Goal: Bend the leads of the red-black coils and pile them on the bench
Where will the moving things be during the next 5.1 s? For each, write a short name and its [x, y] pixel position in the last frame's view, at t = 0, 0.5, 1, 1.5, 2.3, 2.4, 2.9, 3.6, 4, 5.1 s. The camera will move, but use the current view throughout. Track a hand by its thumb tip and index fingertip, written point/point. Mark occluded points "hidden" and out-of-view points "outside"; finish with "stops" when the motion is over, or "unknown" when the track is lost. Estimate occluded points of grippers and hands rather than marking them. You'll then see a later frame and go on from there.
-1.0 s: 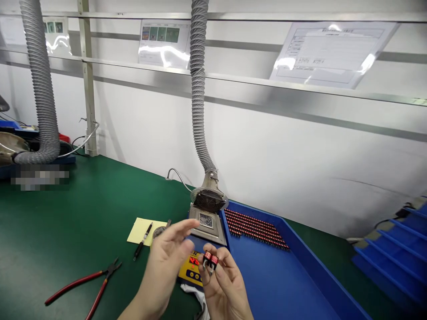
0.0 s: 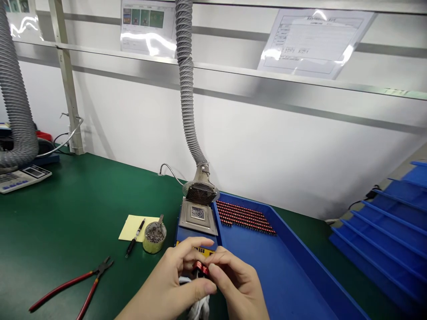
red-black coil: [201, 269] [201, 271] [189, 267] [186, 265] [188, 274] [188, 275] [189, 276] [190, 280] stops
left hand: [215, 284]/[211, 244] [217, 282]/[218, 250] [209, 260]/[208, 276] [205, 257]/[205, 273] [204, 265]/[209, 278] [206, 264]/[208, 278] [203, 261]/[209, 275] [207, 264]/[212, 277] stops
right hand: [210, 263]/[204, 269] [212, 256]/[208, 273] [209, 262]/[207, 269] [210, 265]/[213, 262] [236, 265]/[225, 291] [221, 272]/[214, 267] [216, 271]/[214, 275] [215, 271]/[210, 268] [225, 273]/[218, 281] [215, 273]/[210, 271]

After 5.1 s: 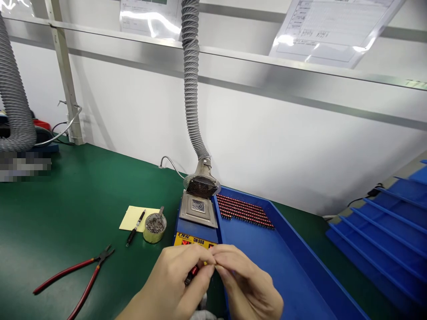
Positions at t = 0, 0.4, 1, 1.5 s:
red-black coil: [193, 273] [193, 263] [194, 249] [191, 250]
left hand: [211, 257]/[216, 272] [210, 261]/[216, 276] [208, 253]/[209, 232] [201, 234]/[200, 239]
right hand: [217, 265]/[213, 264] [227, 263]/[219, 275] [220, 251]/[217, 264] [196, 251]/[198, 244]

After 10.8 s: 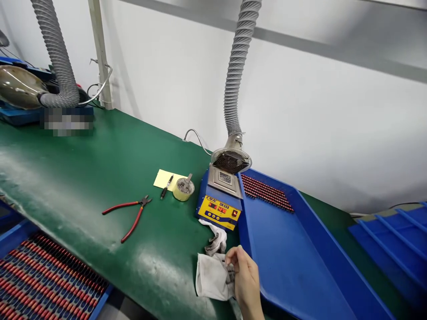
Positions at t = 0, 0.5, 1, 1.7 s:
white work glove: [212, 276] [212, 276] [212, 276] [203, 280]
right hand: [237, 245]/[228, 262] [232, 247]/[223, 263] [211, 286]/[212, 288] [216, 289]/[215, 284]

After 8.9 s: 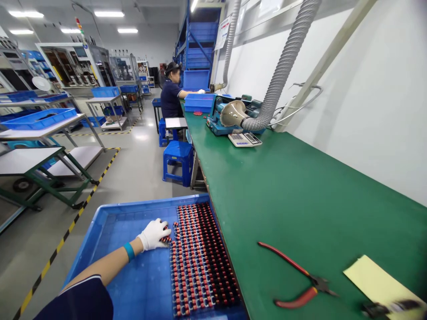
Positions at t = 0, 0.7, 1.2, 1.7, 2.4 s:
bunch of red-black coils: [165, 235] [159, 220] outside outside outside
left hand: [168, 245]/[169, 233] [164, 207]/[166, 211] outside outside outside

